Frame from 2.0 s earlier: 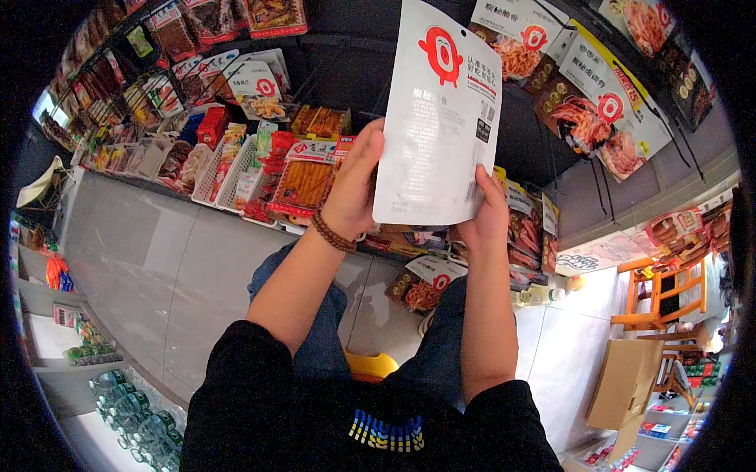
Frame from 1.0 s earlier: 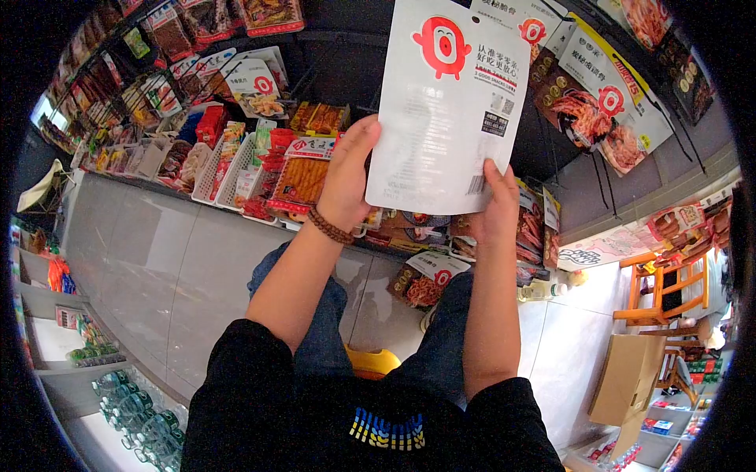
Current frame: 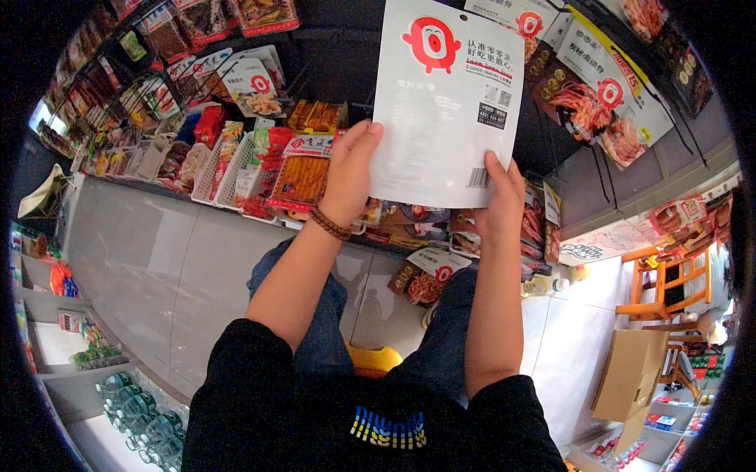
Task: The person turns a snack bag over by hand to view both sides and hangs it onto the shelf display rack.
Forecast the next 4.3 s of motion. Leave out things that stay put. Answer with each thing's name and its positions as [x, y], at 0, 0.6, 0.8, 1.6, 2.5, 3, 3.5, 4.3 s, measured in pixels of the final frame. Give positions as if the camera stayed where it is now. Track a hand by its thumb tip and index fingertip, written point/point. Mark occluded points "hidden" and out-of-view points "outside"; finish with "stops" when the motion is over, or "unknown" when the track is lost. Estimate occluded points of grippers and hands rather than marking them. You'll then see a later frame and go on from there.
white and brown snack bag: [446, 104] [439, 108] [438, 108] [443, 109] [462, 100] [465, 93] [472, 94] [436, 100]
left hand: [377, 123]/[392, 131] [381, 130]/[396, 137] [380, 128]/[394, 137] [377, 127]/[391, 143] [387, 131]/[385, 150] [386, 132]/[379, 151] [391, 141]/[384, 126] [431, 171]/[415, 124]
right hand: [492, 155]/[485, 144] [490, 152]/[481, 140] [490, 152]/[481, 141] [493, 154]/[488, 144] [499, 156]/[497, 146] [499, 159]/[495, 149] [501, 157]/[496, 150] [441, 166]/[453, 143]

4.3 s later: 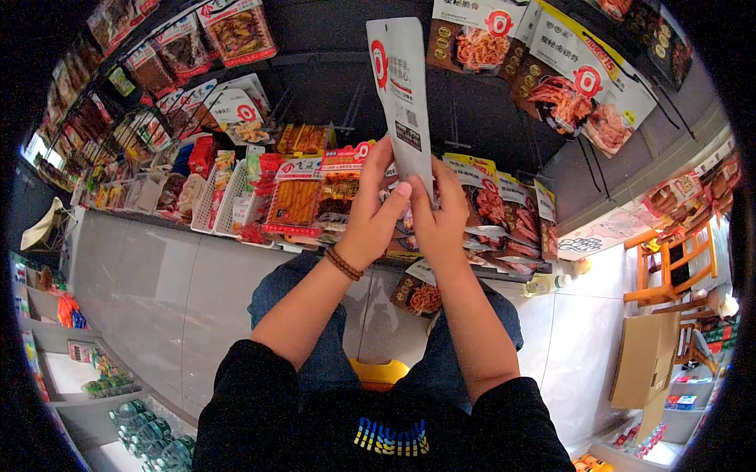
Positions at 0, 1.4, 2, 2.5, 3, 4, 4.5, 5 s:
white and brown snack bag: [405, 116] [365, 111] [388, 115] [408, 122] [417, 129] [440, 134] [410, 122] [417, 119]
left hand: [407, 186]/[388, 141] [321, 151]/[352, 141] [315, 151]/[349, 142] unknown
right hand: [416, 180]/[427, 156] [424, 189]/[437, 152] [446, 168]/[470, 136] [437, 167]/[465, 143] [436, 169]/[464, 144] [451, 173]/[435, 152] [453, 167]/[448, 140] [455, 169]/[479, 139]

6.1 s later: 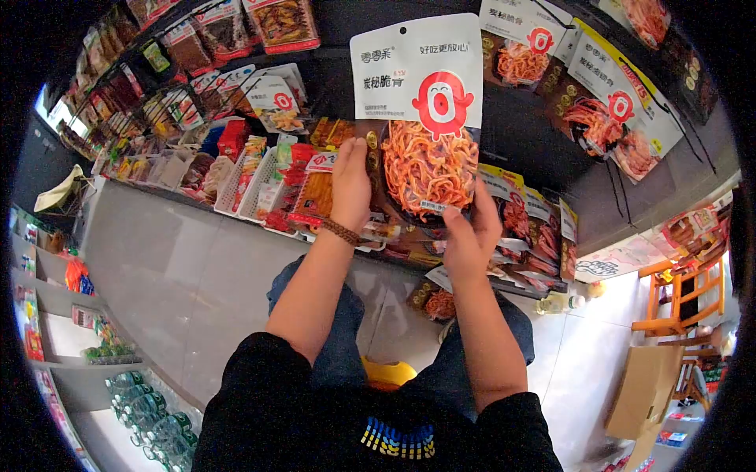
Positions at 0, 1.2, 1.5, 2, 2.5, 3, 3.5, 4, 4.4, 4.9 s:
white and brown snack bag: [419, 123] [385, 137] [418, 143] [443, 150] [409, 163] [359, 183] [351, 187] [378, 175] [426, 155] [434, 150]
left hand: [361, 141]/[371, 140] [367, 146]/[381, 149] [360, 139]/[368, 148] [370, 143]/[373, 149] [346, 140]/[360, 132] [307, 150]/[332, 150] [311, 148]/[328, 150] [318, 143]/[342, 131] [362, 140]/[366, 138] [375, 146]/[371, 115]
right hand: [446, 208]/[466, 175] [386, 243]/[400, 191] [425, 217]/[451, 178] [478, 176]/[477, 165] [447, 193]/[447, 187] [411, 229]/[398, 207] [395, 242]/[385, 212] [399, 218]/[409, 199] [453, 187]/[455, 181] [485, 179]/[481, 163]

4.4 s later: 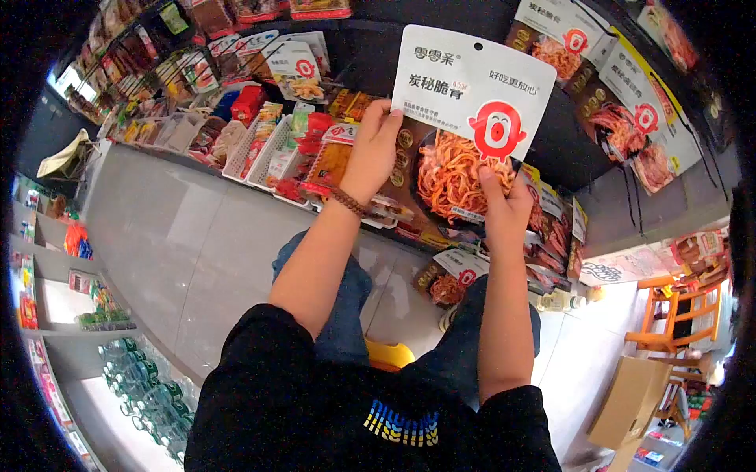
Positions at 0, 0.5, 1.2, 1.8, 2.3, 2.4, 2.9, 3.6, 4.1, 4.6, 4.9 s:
white and brown snack bag: [461, 135] [469, 130] [465, 137] [468, 134] [476, 132] [477, 127] [485, 111] [489, 116] [503, 112] [532, 118] [570, 124]
left hand: [396, 111]/[399, 110] [412, 118]/[411, 86] [406, 120]/[425, 110] [392, 101]/[417, 107] [391, 88]/[421, 107] [389, 81]/[427, 102] [389, 58]/[427, 87] [420, 86]/[436, 86] [448, 113]/[451, 86] [485, 126]/[484, 88] [518, 132]/[521, 99]
right hand: [484, 170]/[486, 164] [516, 166]/[513, 151] [548, 169]/[519, 144] [542, 166]/[523, 137] [525, 166]/[527, 135] [528, 158]/[527, 131] [537, 134]/[530, 118] [541, 148]/[542, 126] [560, 164]/[564, 132] [585, 181]/[585, 152] [606, 198]/[594, 171]

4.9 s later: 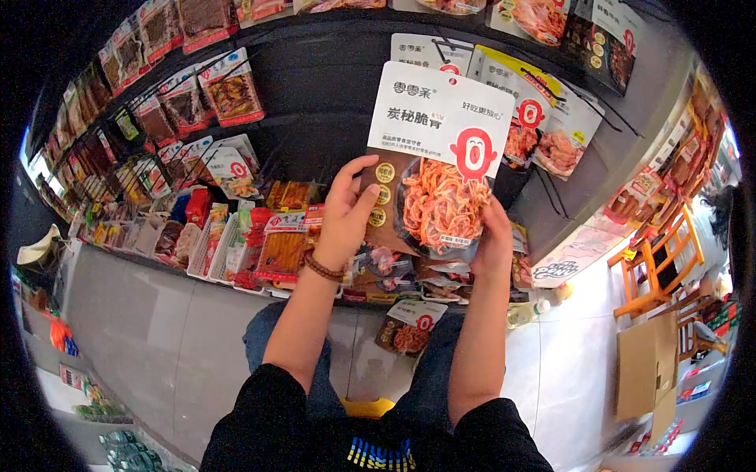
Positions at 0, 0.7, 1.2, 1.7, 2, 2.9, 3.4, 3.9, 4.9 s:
white and brown snack bag: [432, 158] [436, 140] [436, 132] [431, 95] [430, 88] [432, 61] stops
white and brown snack bag: [410, 327] [410, 327] [410, 327] [410, 327] [410, 327] [410, 327] [410, 326] [408, 330] [391, 338]
left hand: [378, 186]/[375, 158] [388, 171]/[387, 152] [380, 198]/[378, 190] [381, 143]/[378, 133] [380, 121]/[384, 121] [365, 246]/[370, 247] [367, 318]/[368, 323] [385, 321]/[379, 309] [372, 331]/[368, 328]
right hand: [487, 205]/[475, 186] [478, 197]/[478, 182] [471, 201]/[469, 200] [477, 167]/[481, 157] [467, 147]/[473, 142] [444, 227]/[437, 225] [424, 316]/[426, 322] [425, 322]/[441, 323] [417, 330]/[419, 332]

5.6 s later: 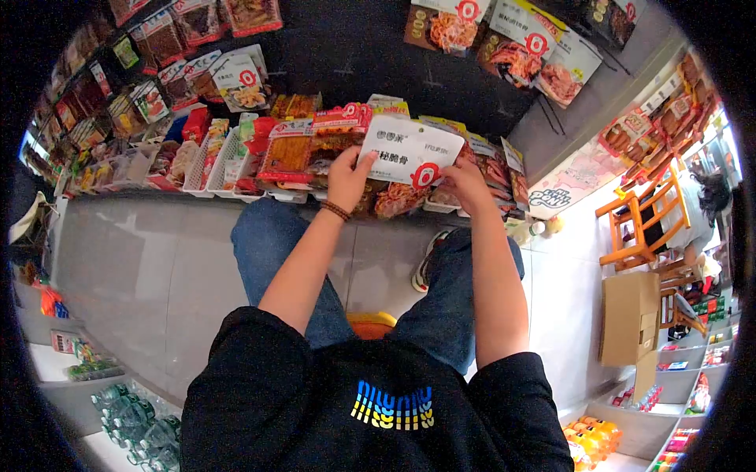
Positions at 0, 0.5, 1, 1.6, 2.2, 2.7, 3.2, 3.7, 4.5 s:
white and brown snack bag: [404, 168] [353, 111] [436, 66] [444, 41] [415, 17] [415, 20] [415, 27] stops
left hand: [374, 155]/[370, 153] [315, 68]/[325, 69] [363, 63]/[369, 67] [382, 61]/[387, 63] [373, 50]/[378, 51] [373, 51]/[377, 52] [367, 58]/[371, 57] [356, 56]/[356, 60] [356, 57]/[364, 60]
right hand: [441, 171]/[437, 165] [413, 138]/[411, 127] [459, 103]/[452, 94] [460, 74]/[453, 71] [439, 59]/[436, 58] [440, 61]/[437, 59] [445, 70]/[438, 66] stops

